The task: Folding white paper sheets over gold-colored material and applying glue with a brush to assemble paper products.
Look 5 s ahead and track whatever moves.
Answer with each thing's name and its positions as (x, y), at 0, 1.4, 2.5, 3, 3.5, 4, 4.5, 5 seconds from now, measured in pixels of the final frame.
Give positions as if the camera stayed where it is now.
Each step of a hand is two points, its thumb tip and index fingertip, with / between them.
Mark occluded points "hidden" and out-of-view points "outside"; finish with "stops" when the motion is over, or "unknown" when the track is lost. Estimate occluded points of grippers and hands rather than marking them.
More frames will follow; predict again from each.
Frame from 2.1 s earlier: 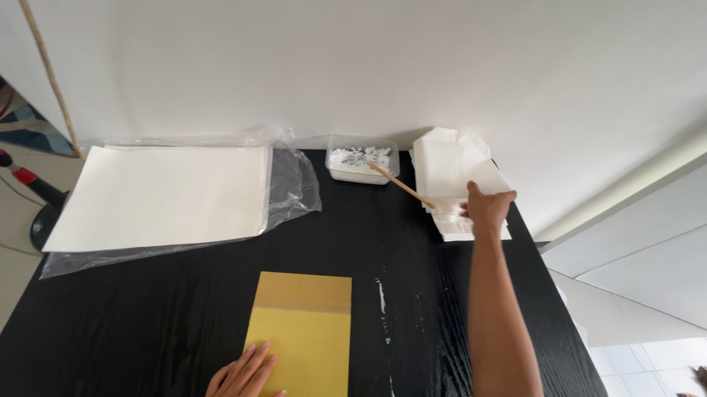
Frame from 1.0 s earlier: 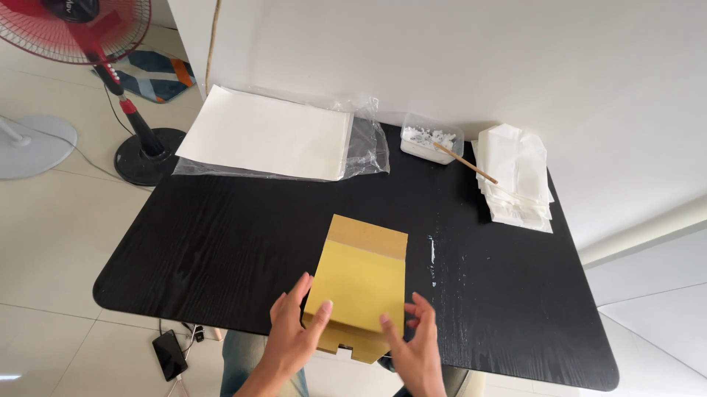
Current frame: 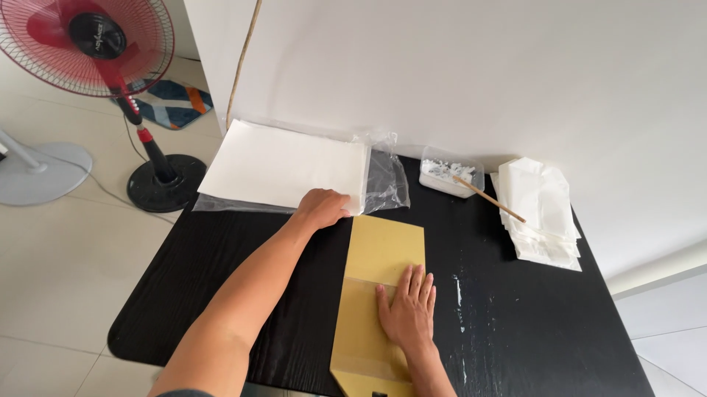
gold cardboard template: (376, 300) (382, 276) stops
left hand: (347, 213)/(332, 211) (345, 208)/(342, 201) (355, 211)/(340, 215) (341, 203)/(350, 214) (356, 217)/(335, 213) (355, 214)/(338, 212) (355, 211)/(340, 210) (349, 190)/(350, 195)

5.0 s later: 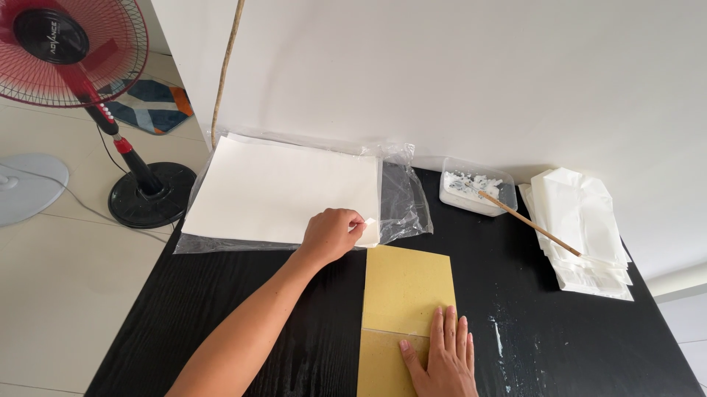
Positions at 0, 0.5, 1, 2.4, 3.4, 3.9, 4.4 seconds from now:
white paper sheet: (285, 190) (285, 189) (284, 190) (279, 191) (317, 295) outside outside
left hand: (361, 224)/(361, 228) (357, 221)/(354, 223) (355, 217)/(348, 223) (354, 229)/(348, 229) (189, 252)/(189, 236) outside outside
right hand: (402, 340)/(439, 308) (403, 340)/(440, 308) (404, 340)/(441, 309) (358, 219)/(352, 224) (379, 217)/(381, 209) (464, 373)/(471, 331) unknown

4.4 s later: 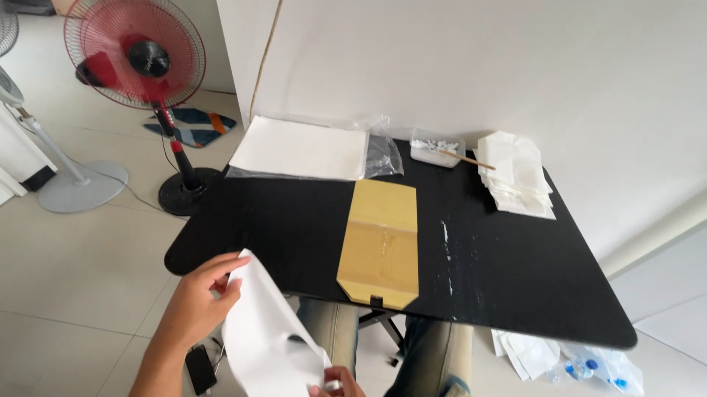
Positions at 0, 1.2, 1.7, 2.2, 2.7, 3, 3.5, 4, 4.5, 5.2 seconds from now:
gold cardboard template: (380, 243) (380, 243) (380, 243) (380, 243) (380, 243) (380, 243) (380, 243) (380, 243) (384, 245) (375, 226)
white paper sheet: (271, 336) (286, 375) (327, 361) (368, 353) (419, 343) (373, 342) (299, 317) (291, 304) (279, 306) (314, 299)
left hand: (236, 286)/(247, 262) (162, 384)/(163, 368) (313, 343)/(318, 322) (370, 309)/(396, 311) (395, 332)/(390, 330) (331, 322)/(334, 319) (243, 272)/(257, 263) (270, 251)/(265, 246) (300, 292)/(285, 242) (325, 262)/(308, 229)

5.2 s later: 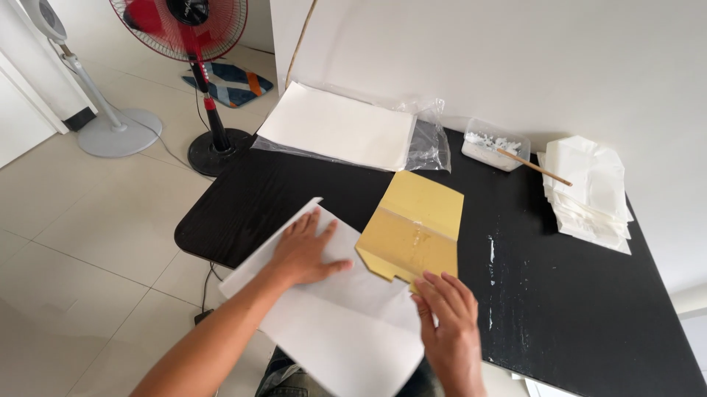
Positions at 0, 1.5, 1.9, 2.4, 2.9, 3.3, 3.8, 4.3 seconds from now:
gold cardboard template: (412, 232) (395, 231) (393, 233) (393, 234) (392, 238) (393, 235) (406, 237) (406, 237)
white paper sheet: (329, 303) (370, 286) (371, 284) (375, 283) (375, 283) (380, 277) (396, 289) (395, 295)
left hand: (347, 263)/(333, 219) (348, 245)/(333, 211) (351, 244)/(336, 210) (351, 247)/(335, 210) (328, 222)/(306, 197) (328, 234)/(299, 220) (322, 298)/(296, 252) (365, 264)/(355, 234)
right hand: (416, 300)/(418, 281) (400, 308)/(395, 294) (401, 311)/(397, 299) (398, 315)/(401, 303) (410, 307)/(421, 289) (403, 304)/(415, 283) (409, 304)/(418, 282) (410, 303)/(422, 280)

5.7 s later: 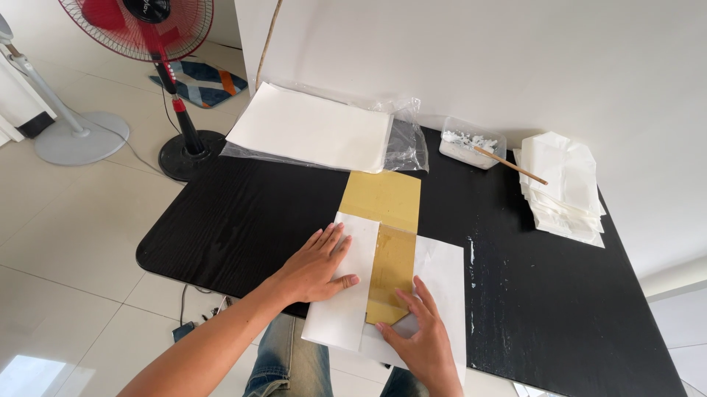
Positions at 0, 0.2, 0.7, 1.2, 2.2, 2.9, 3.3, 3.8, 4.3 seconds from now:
gold cardboard template: (386, 245) (386, 245) (386, 245) (386, 245) (383, 228) (389, 209) (396, 208) stops
white paper sheet: (378, 300) (378, 301) (380, 300) (378, 298) (375, 288) (386, 281) (391, 282) (387, 280) (386, 286)
left hand: (358, 279)/(348, 237) (359, 281)/(350, 239) (360, 291)/(353, 243) (368, 307)/(360, 240) (317, 344)/(335, 296) (334, 295)/(344, 266) (379, 279)/(367, 234) (383, 280)/(368, 233) (378, 285)/(367, 237)
right hand: (379, 326)/(394, 295) (381, 325)/(400, 285) (379, 324)/(408, 276) (374, 324)/(398, 279) (374, 237)/(394, 249) (372, 231)/(388, 241) (412, 247)/(434, 225) (411, 248)/(432, 235) (426, 250)/(445, 242)

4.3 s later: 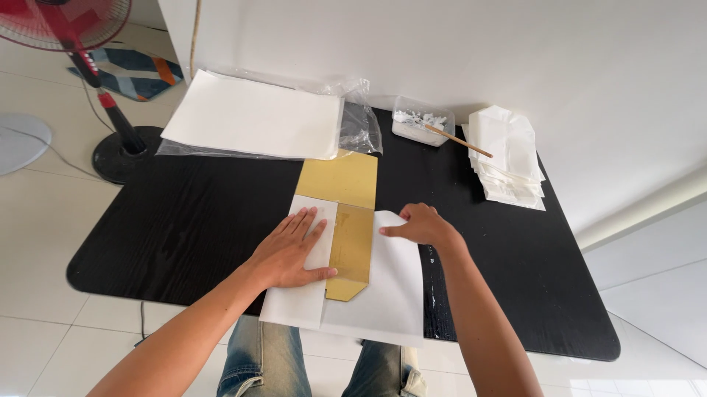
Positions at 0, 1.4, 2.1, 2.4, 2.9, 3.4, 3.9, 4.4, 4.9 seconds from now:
white paper sheet: (348, 272) (332, 279) (331, 276) (330, 273) stops
left hand: (338, 273)/(324, 226) (342, 271)/(340, 236) (343, 276)/(341, 222) (337, 275)/(345, 223) (333, 281)/(341, 221) (333, 280)/(337, 213) (333, 281)/(337, 212) (335, 285)/(335, 217) (331, 279)/(336, 212)
right hand: (384, 233)/(402, 222) (358, 231)/(345, 250) (359, 292)/(362, 261) (357, 297)/(360, 258) (355, 302)/(361, 257) (366, 336)/(368, 303) (377, 307)/(374, 279) (375, 231)/(378, 218) (375, 343)/(370, 310)

